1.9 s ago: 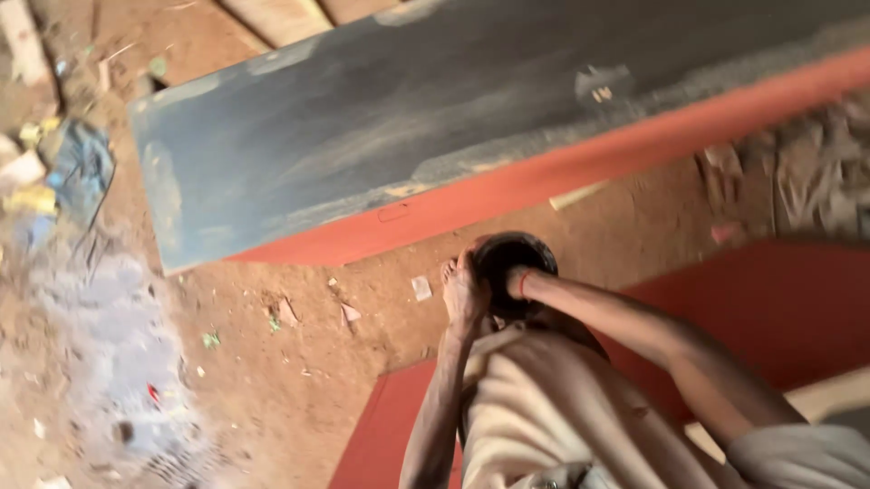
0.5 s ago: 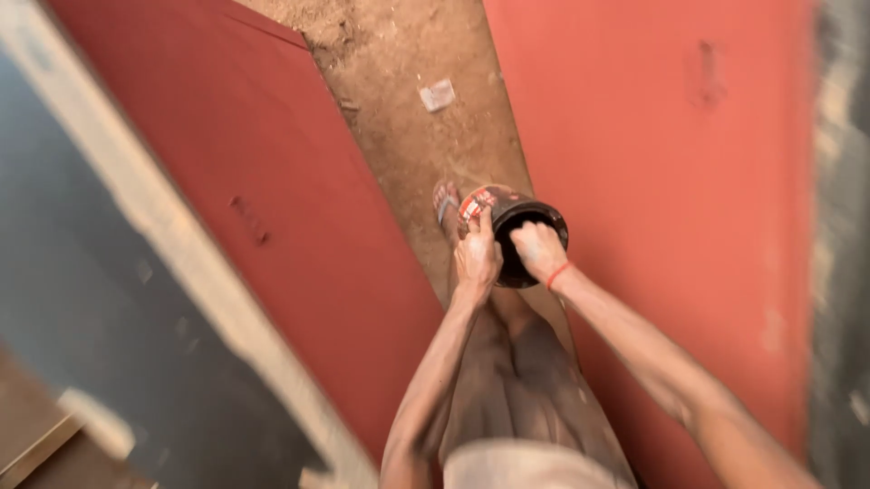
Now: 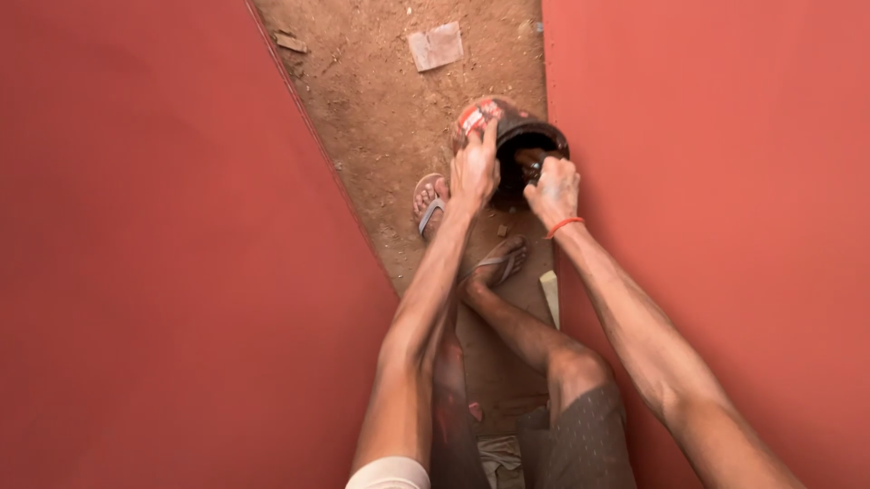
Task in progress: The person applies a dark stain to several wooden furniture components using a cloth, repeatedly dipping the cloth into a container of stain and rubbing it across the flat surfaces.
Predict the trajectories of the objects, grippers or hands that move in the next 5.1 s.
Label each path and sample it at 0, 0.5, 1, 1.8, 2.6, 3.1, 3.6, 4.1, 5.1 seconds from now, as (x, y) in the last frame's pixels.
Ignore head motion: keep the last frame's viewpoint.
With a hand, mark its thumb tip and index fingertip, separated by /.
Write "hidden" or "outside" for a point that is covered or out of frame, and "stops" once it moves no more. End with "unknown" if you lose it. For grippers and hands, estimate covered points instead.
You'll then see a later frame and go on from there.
small round can of dark stain: (511, 149) (502, 119) (513, 126) stops
dark stain-soaked cloth: (533, 163) (521, 143) (532, 170) (508, 163) (586, 254) outside outside hidden outside
left hand: (488, 157)/(491, 117) (474, 123)/(480, 86) (423, 153)/(412, 122) (414, 254)/(405, 230) (492, 377)/(485, 340) outside unknown
right hand: (534, 184)/(545, 175) (519, 155)/(524, 141) (531, 178)/(546, 164) (518, 158)/(526, 148) (634, 237)/(593, 223) outside outside unknown

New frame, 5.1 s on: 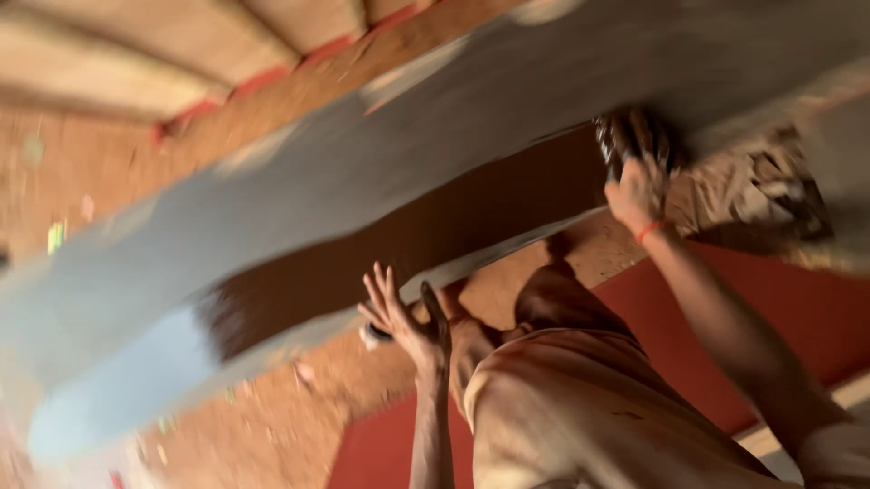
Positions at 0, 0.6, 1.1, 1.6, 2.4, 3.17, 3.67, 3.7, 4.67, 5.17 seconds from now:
dark stain-soaked cloth: (633, 141) outside (560, 171) (217, 320) (328, 304) outside (804, 29) (797, 31) (85, 384) (337, 196)
left hand: (423, 286)/(389, 271) (590, 214)/(567, 182) (499, 267)/(463, 267) (392, 334)/(358, 346) (351, 363)/(322, 371) (527, 227)/(500, 213) (501, 241)/(472, 228) (496, 244)/(466, 233) (345, 352)/(314, 360) (351, 313)/(322, 310)
right hand: (617, 181)/(625, 173) outside (586, 192)/(555, 192) (248, 308)/(242, 303) (361, 328)/(364, 318) (864, 26)/outside unknown

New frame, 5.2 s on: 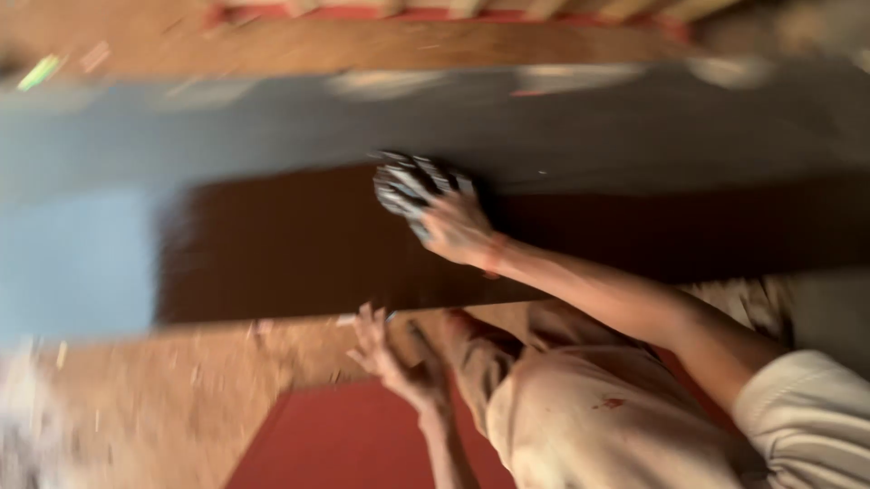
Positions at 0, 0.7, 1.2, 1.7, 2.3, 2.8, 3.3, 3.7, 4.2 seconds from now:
dark stain-soaked cloth: (419, 187) outside (670, 168) (182, 158) (140, 138) (716, 145) outside (656, 138) (206, 115)
left hand: (405, 322)/(381, 309) (602, 298)/(600, 273) (556, 301)/(541, 279) (390, 344)/(357, 336) (378, 336)/(343, 332) (551, 284)/(546, 252) (651, 277)/(651, 248) (576, 261)/(561, 229) (388, 319)/(359, 302)
right hand: (426, 233)/(435, 228) outside (662, 192)/(649, 175) (238, 155)/(229, 140) (175, 165)/(173, 154) (692, 181)/(694, 175) outside (651, 184)/(663, 179) (256, 129)/(254, 119)

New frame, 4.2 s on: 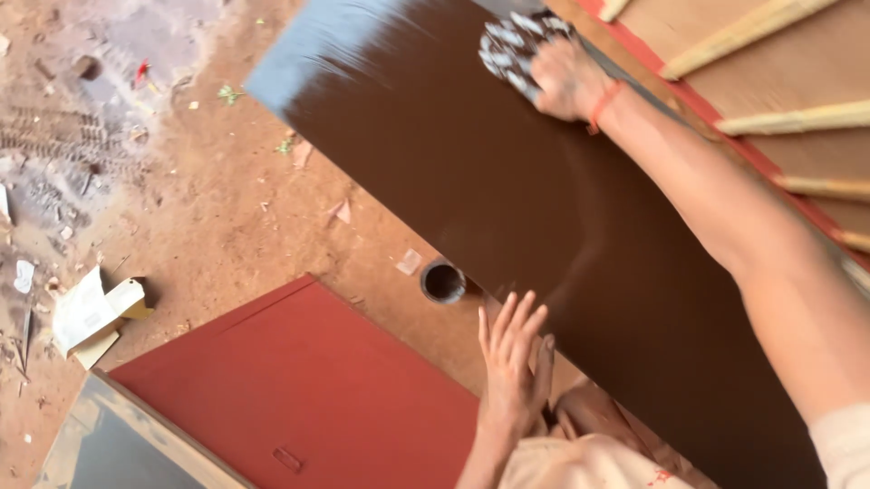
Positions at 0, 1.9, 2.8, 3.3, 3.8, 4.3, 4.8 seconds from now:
dark stain-soaked cloth: (522, 49) outside (745, 320) outside outside outside (620, 83)
left hand: (545, 343)/(541, 310) outside (695, 424)/(727, 402) outside outside (757, 486)/(792, 464) (590, 358)/(596, 323)
right hand: (544, 91)/(552, 83) outside (726, 352)/(726, 354) outside outside (863, 378)/outside (611, 117)/(604, 100)

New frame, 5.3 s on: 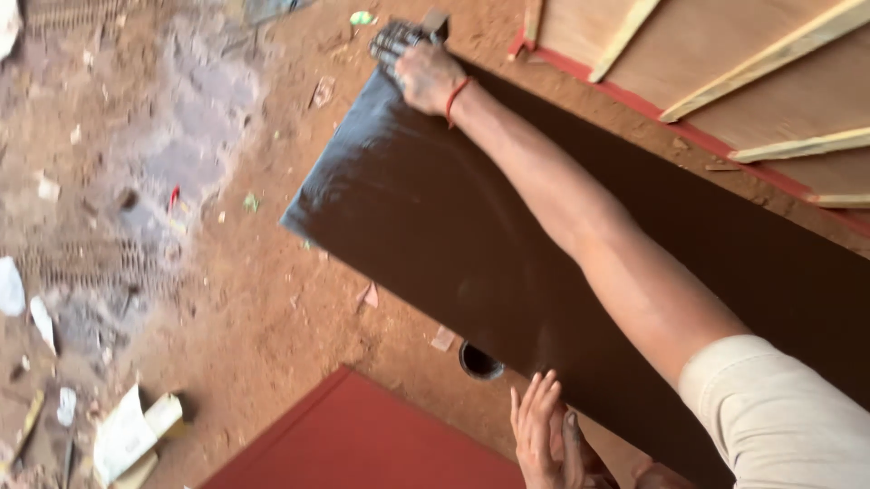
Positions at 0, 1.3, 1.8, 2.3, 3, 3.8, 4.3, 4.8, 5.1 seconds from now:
dark stain-soaked cloth: (404, 45) hidden outside (596, 135) (429, 111) outside outside (827, 331) (524, 154)
left hand: (566, 413)/(555, 385) outside outside (672, 464)/(673, 428) (593, 425)/(587, 393) outside outside outside/(846, 483) (667, 432)/(662, 392)

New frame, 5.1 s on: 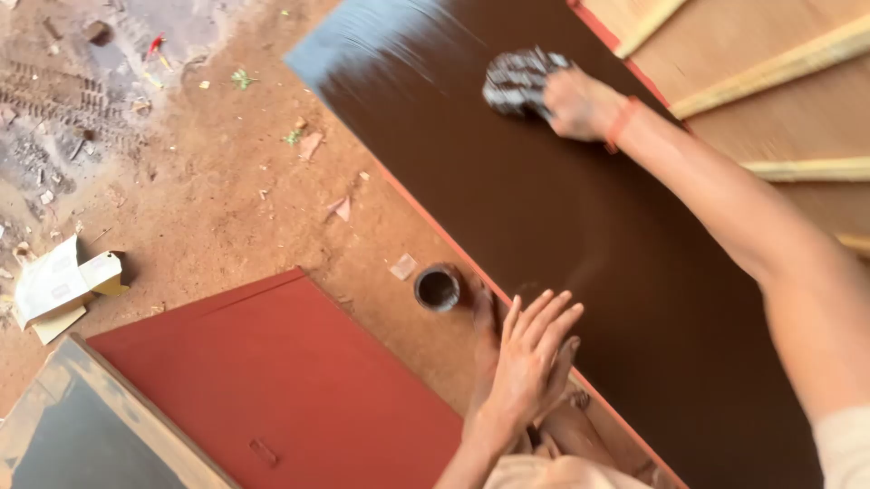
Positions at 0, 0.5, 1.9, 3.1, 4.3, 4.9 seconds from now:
dark stain-soaked cloth: (523, 83) hidden outside hidden outside (625, 296)
left hand: (572, 346)/(580, 308) (522, 326)/(521, 295) outside (529, 338)/(521, 304) outside (640, 456)/(646, 423)

